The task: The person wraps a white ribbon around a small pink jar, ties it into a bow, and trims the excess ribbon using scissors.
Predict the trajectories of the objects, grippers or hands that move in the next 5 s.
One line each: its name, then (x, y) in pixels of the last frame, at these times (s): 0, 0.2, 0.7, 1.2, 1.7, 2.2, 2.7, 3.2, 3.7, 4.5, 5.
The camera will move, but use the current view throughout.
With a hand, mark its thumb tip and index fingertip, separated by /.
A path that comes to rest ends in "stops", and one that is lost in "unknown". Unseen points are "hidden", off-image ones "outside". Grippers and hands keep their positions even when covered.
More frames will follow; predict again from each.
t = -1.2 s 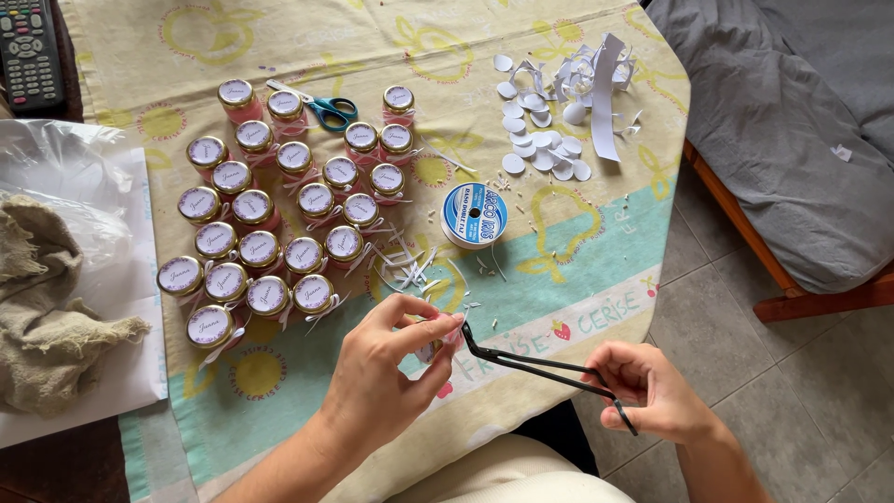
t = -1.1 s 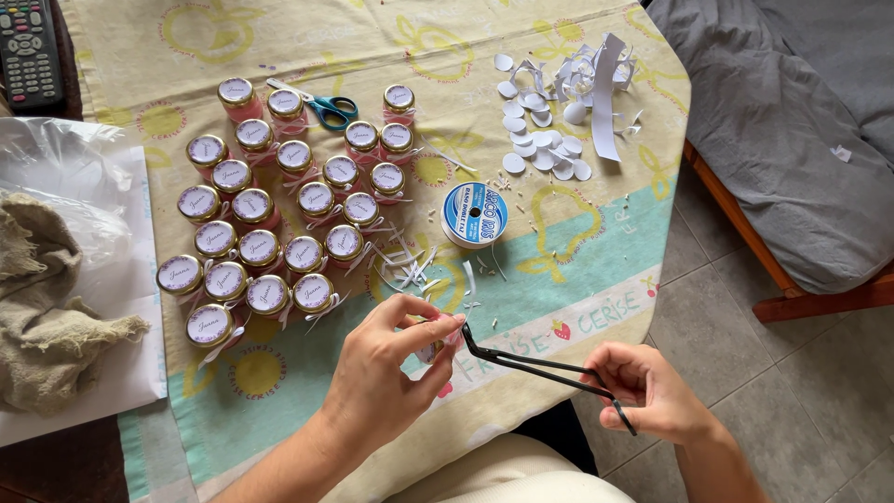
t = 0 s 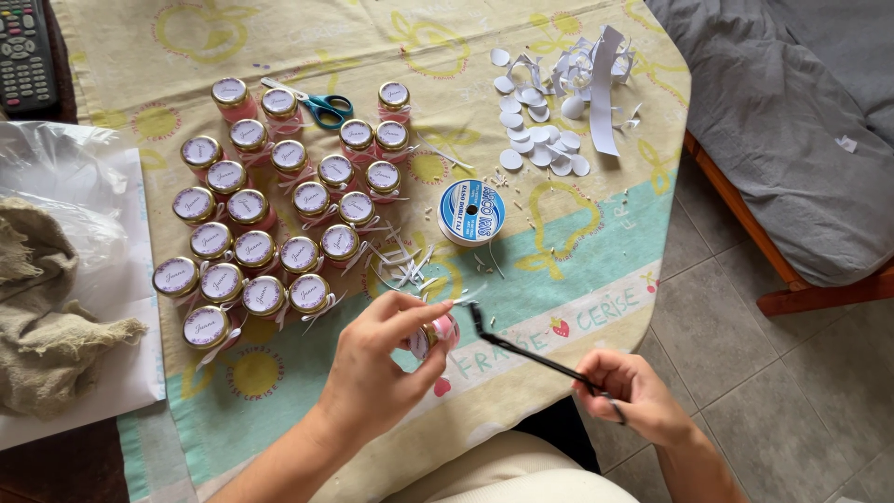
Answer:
small pink jar with gold lid and white ribbon bow: (434, 334) (429, 316) (422, 302) (426, 309) (428, 312) (432, 315) (443, 329) (442, 324) (449, 316) stops
long black wick-trimmer scissors: (548, 363) (561, 366) (525, 382) (528, 379) (528, 378) (531, 386) (546, 387) (544, 384) (539, 376) stops
left hand: (445, 340)/(455, 307) (432, 317)/(430, 287) (428, 309)/(420, 284) (433, 317)/(427, 289) (433, 318)/(428, 287) (438, 321)/(433, 291) (441, 326)/(429, 303) (442, 329)/(447, 331) (451, 327)/(452, 333) stops
right hand: (587, 403)/(579, 388) (620, 416)/(589, 385) (574, 441)/(568, 390) (580, 429)/(571, 391) (573, 416)/(578, 407) (591, 428)/(573, 405) (590, 422)/(594, 415) (593, 418)/(588, 407) (596, 410)/(579, 404) (594, 415)/(590, 405) (586, 417)/(590, 409)

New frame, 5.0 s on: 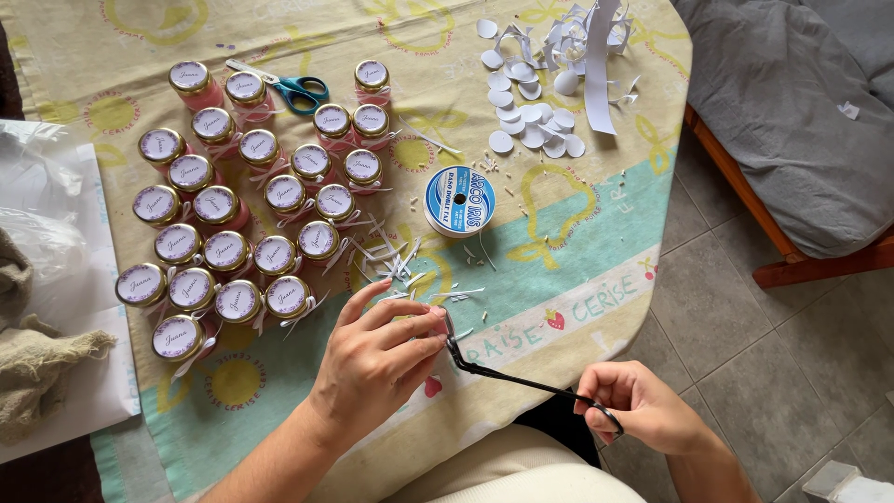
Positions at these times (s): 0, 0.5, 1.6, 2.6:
small pink jar with gold lid and white ribbon bow: (439, 326) (433, 325) (443, 393) (292, 113)
long black wick-trimmer scissors: (531, 384) (589, 258) (601, 274) hidden
left hand: (440, 336)/(442, 347) (427, 347)/(423, 279) (440, 434)/(461, 351) (429, 355)/(422, 347)
right hand: (584, 415)/(587, 407) (597, 306)/(622, 287) (452, 420)/(432, 395) (289, 143)/(269, 93)

